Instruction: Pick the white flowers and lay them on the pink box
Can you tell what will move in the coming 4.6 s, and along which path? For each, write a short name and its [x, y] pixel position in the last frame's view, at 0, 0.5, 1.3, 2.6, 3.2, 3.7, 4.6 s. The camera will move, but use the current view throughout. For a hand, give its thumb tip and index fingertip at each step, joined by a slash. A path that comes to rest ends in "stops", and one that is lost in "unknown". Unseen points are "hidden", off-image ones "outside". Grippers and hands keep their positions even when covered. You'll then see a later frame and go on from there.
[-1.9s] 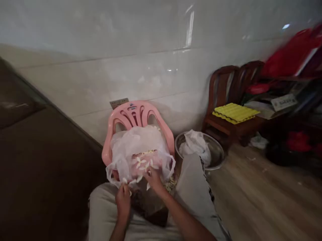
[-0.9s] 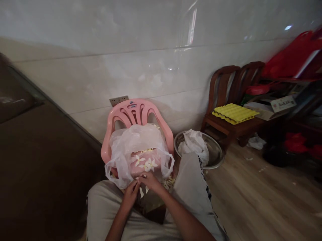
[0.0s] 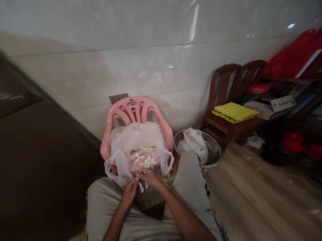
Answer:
white flower sprig: [141, 187] [141, 187] [141, 188] [139, 187] [141, 189] [132, 187] hidden
white flower sprig: [146, 185] [146, 185] [146, 185] [145, 186] [146, 188] [145, 181] [147, 178]
left hand: [139, 178]/[142, 184] [139, 178]/[142, 184] [139, 178]/[142, 183] [137, 178]/[140, 179] [138, 182]/[141, 181] [130, 177]/[132, 178] [124, 170]/[124, 166]
right hand: [137, 174]/[139, 177] [137, 175]/[139, 177] [136, 175]/[140, 178] [136, 175]/[140, 176] [140, 178]/[139, 178] [145, 171]/[143, 171] [148, 166]/[145, 164]

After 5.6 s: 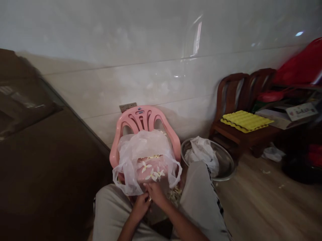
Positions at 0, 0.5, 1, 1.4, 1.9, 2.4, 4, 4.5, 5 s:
white flower sprig: [150, 199] [148, 188] [142, 183] [143, 183] [143, 187] [145, 192] stops
left hand: [155, 196]/[153, 201] [149, 188]/[151, 184] [142, 185]/[144, 189] [144, 184]/[146, 188] [146, 186]/[147, 185] [141, 183]/[143, 185] [144, 183]/[145, 187] unknown
right hand: [145, 184]/[145, 193] [147, 177]/[143, 183] [145, 184]/[144, 187] [145, 183]/[144, 186] [144, 183]/[145, 187] [145, 182]/[145, 188] [145, 186]/[144, 192] [143, 186]/[143, 193] [144, 186]/[146, 191]

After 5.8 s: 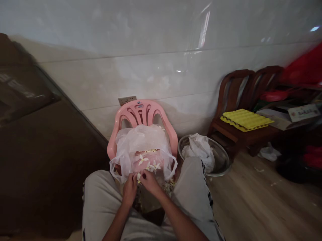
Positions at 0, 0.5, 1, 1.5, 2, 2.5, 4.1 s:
right hand: [140, 177]/[140, 178] [142, 176]/[142, 176] [153, 167]/[152, 168] [142, 174]/[142, 177] [151, 168]/[151, 169] [150, 166]/[149, 165] [141, 176]/[143, 177]

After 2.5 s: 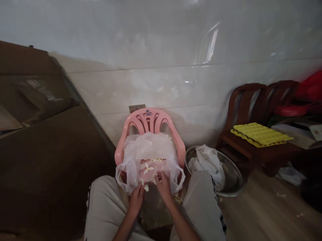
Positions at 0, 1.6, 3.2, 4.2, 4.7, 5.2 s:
white flower sprig: [145, 186] [148, 192] hidden [147, 190] stops
left hand: [144, 184]/[146, 186] [148, 191]/[151, 191] unknown
right hand: [156, 176]/[155, 175] [147, 186]/[149, 187] [155, 176]/[154, 179] [148, 185]/[148, 189] stops

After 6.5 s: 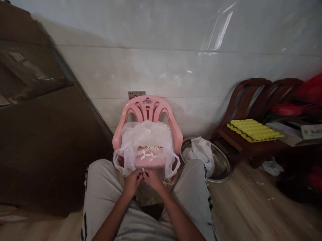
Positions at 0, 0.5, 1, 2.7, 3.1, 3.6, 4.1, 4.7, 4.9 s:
white flower sprig: [143, 171] [134, 168] [134, 168] hidden hidden hidden hidden hidden hidden
left hand: [142, 174]/[144, 173] [131, 167]/[131, 167] [131, 167]/[132, 167] [145, 166]/[147, 169] unknown
right hand: [144, 172]/[141, 176] [154, 165]/[152, 170] [153, 165]/[154, 168] unknown

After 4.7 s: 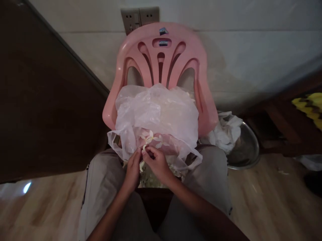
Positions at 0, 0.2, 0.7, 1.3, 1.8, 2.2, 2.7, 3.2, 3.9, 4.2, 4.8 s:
white flower sprig: [143, 154] [144, 157] [150, 166] [146, 164] [145, 162] [143, 162] [145, 160] [150, 157] [153, 154] [153, 153] [155, 150]
left hand: [140, 150]/[146, 147] [139, 148]/[147, 146] [152, 155]/[155, 154] [149, 153]/[150, 153] [145, 153]/[147, 152] [145, 153]/[147, 152] [146, 153]/[150, 153] [147, 152]/[149, 153] [148, 154]/[148, 160] [147, 153]/[146, 160] [149, 153]/[150, 155]
right hand: [143, 151]/[142, 156] [145, 151]/[145, 157] [151, 160]/[151, 165] [147, 157]/[149, 160] [145, 165]/[144, 158] [139, 170]/[141, 159] [138, 171]/[138, 161] [144, 164]/[145, 159] [146, 160]/[148, 161] [148, 158]/[148, 161] [149, 157]/[150, 158]

